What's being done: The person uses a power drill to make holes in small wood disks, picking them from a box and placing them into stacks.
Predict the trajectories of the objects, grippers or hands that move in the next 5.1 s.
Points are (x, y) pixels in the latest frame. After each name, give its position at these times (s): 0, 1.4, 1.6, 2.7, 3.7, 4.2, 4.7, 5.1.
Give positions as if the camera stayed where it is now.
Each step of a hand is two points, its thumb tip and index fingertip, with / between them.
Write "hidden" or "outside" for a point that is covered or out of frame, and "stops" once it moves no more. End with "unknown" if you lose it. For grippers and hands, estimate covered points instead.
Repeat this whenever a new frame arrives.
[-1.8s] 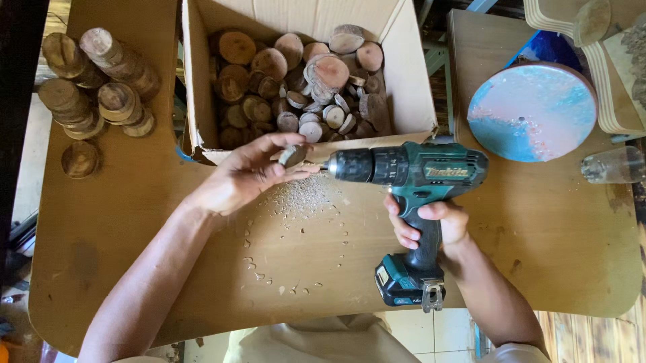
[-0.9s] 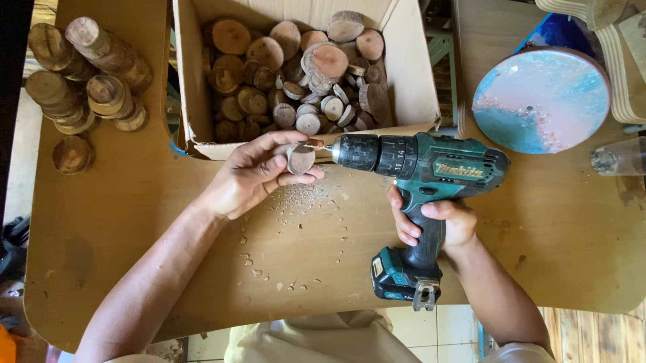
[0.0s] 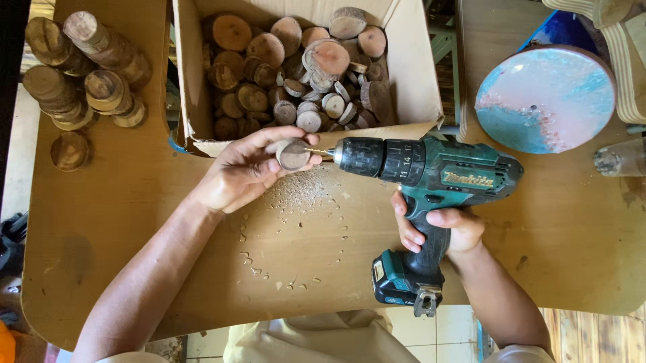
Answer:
teal Makita cordless drill: (435, 183) (428, 188) (427, 188) (425, 190) (423, 190) (419, 189) stops
left hand: (280, 165)/(304, 130) (293, 166)/(302, 134) (295, 166)/(302, 135) (294, 177)/(296, 144) (298, 180)/(297, 146) stops
right hand: (431, 223)/(404, 209) (420, 223)/(392, 207) (421, 224)/(391, 207) (416, 222)/(389, 219) (413, 220)/(390, 218) stops

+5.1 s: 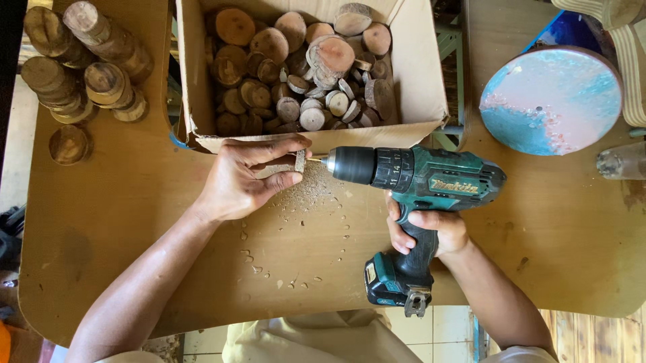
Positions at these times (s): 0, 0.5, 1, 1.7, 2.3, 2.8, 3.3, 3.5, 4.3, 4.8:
teal Makita cordless drill: (423, 189) (420, 189) (422, 184) (423, 183) (424, 182) (421, 183) (422, 182) (428, 181) (434, 179) (405, 189)
small gray-brown wood disk: (301, 160) (312, 167) (310, 161) (310, 160) (308, 158) (311, 161) (309, 158) (307, 155) (269, 127) (262, 134)
left hand: (301, 178)/(306, 146) (309, 183)/(316, 151) (310, 181)/(314, 149) (311, 177)/(314, 145) (309, 176)/(310, 143) (312, 177)/(315, 143) (311, 174)/(316, 145) (308, 172)/(312, 141) (254, 131)/(272, 100) (233, 127)/(252, 110)
right hand: (415, 220)/(392, 219) (412, 221)/(391, 222) (418, 212)/(395, 213) (423, 213)/(396, 210) (423, 210)/(396, 211) (420, 210)/(393, 209) (421, 210)/(394, 209) (426, 210)/(399, 208) (431, 207)/(396, 200) (402, 223)/(373, 221)

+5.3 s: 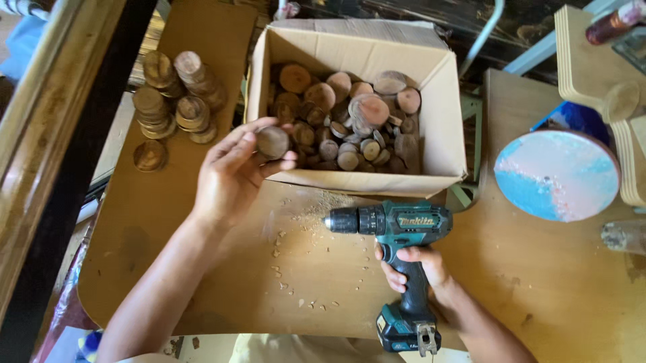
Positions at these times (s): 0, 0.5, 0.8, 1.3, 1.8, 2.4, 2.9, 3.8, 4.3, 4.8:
teal Makita cordless drill: (402, 227) (397, 229) (398, 228) (397, 229) (397, 229) (396, 228) (393, 227) (392, 229) (397, 230) (428, 232)
small gray-brown wood disk: (272, 142) (178, 105) (181, 99) (190, 103) stops
small tan wood disk: hidden hidden hidden hidden hidden hidden hidden (363, 81) (352, 151) (336, 167)
left hand: (253, 135)/(274, 124) (190, 122)/(175, 89) (192, 111)/(173, 81) (201, 117)/(185, 86) (239, 105)/(239, 76) (332, 91)/(334, 92) (346, 121)/(369, 88) (358, 92)/(364, 68) (356, 156)/(348, 142) (335, 162)/(328, 156)
right hand: (402, 256)/(379, 259) (401, 257)/(379, 261) (400, 257)/(379, 262) (400, 256)/(379, 261) (401, 255)/(377, 259) (401, 256)/(375, 259) (399, 254)/(376, 259) (399, 255)/(375, 258) (403, 258)/(377, 258) (424, 266)/(401, 250)

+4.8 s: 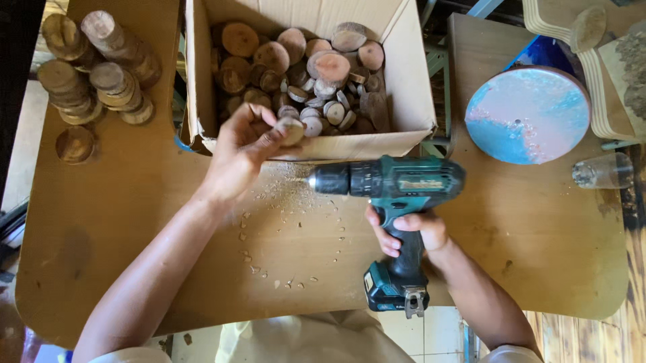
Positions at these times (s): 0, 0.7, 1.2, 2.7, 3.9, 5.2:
teal Makita cordless drill: (400, 192) (425, 196) (432, 198) (429, 202) (422, 195) (417, 190)
small tan wood disk: (289, 131) (297, 142) (300, 152) (304, 163) (301, 160) (299, 157)
left hand: (285, 125)/(278, 120) (289, 149)/(303, 124) (296, 170)/(310, 140) (304, 186)/(312, 149) (303, 181)/(311, 146) (298, 178)/(307, 143)
right hand: (398, 228)/(373, 215) (417, 234)/(393, 218) (423, 235)/(400, 218) (421, 237)/(387, 216) (414, 230)/(384, 213) (411, 225)/(379, 213)

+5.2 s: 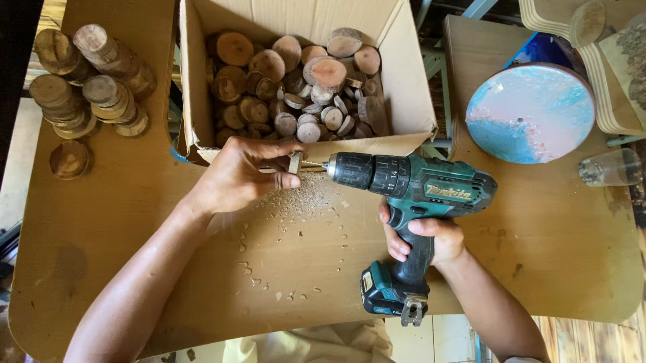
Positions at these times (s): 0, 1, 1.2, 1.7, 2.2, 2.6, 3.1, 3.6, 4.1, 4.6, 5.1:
teal Makita cordless drill: (420, 193) (420, 190) (416, 178) (389, 131) (392, 135) (392, 133) (390, 133) (394, 134) (392, 129) (395, 130) (395, 139)
small tan wood disk: (296, 162) (295, 162) (291, 158) (261, 127) (266, 130) (267, 129) (267, 129) (266, 130) (266, 128) (268, 128) (266, 134)
left hand: (296, 184)/(304, 148) (295, 185)/(304, 145) (293, 179)/(301, 141) (268, 146)/(266, 109) (275, 150)/(272, 111) (273, 149)/(272, 113) (274, 149)/(271, 113) (275, 148)/(273, 110) (272, 146)/(272, 109) (275, 147)/(274, 110) (274, 156)/(275, 117)
right hand: (415, 230)/(381, 218) (416, 227)/(383, 217) (419, 208)/(382, 204) (394, 157)/(359, 160) (396, 163)/(362, 163) (394, 161)/(363, 163) (393, 163)/(363, 164) (394, 165)/(365, 160) (394, 159)/(363, 157) (395, 165)/(363, 167) (396, 171)/(355, 163)

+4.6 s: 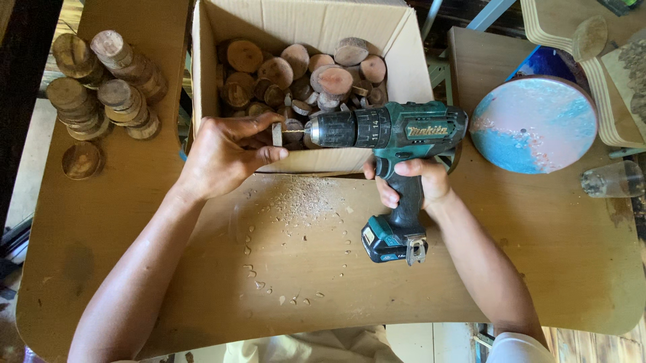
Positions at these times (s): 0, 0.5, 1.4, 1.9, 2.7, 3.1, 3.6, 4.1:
left hand: (284, 153)/(284, 117) (282, 161)/(284, 123) (286, 168)/(288, 129) (287, 163)/(289, 126) (292, 160)/(287, 128) (291, 163)/(286, 132) stops
right hand: (401, 173)/(369, 174) (402, 179)/(361, 170) (406, 182)/(373, 172) (405, 179)/(375, 180) (405, 174)/(380, 177) stops

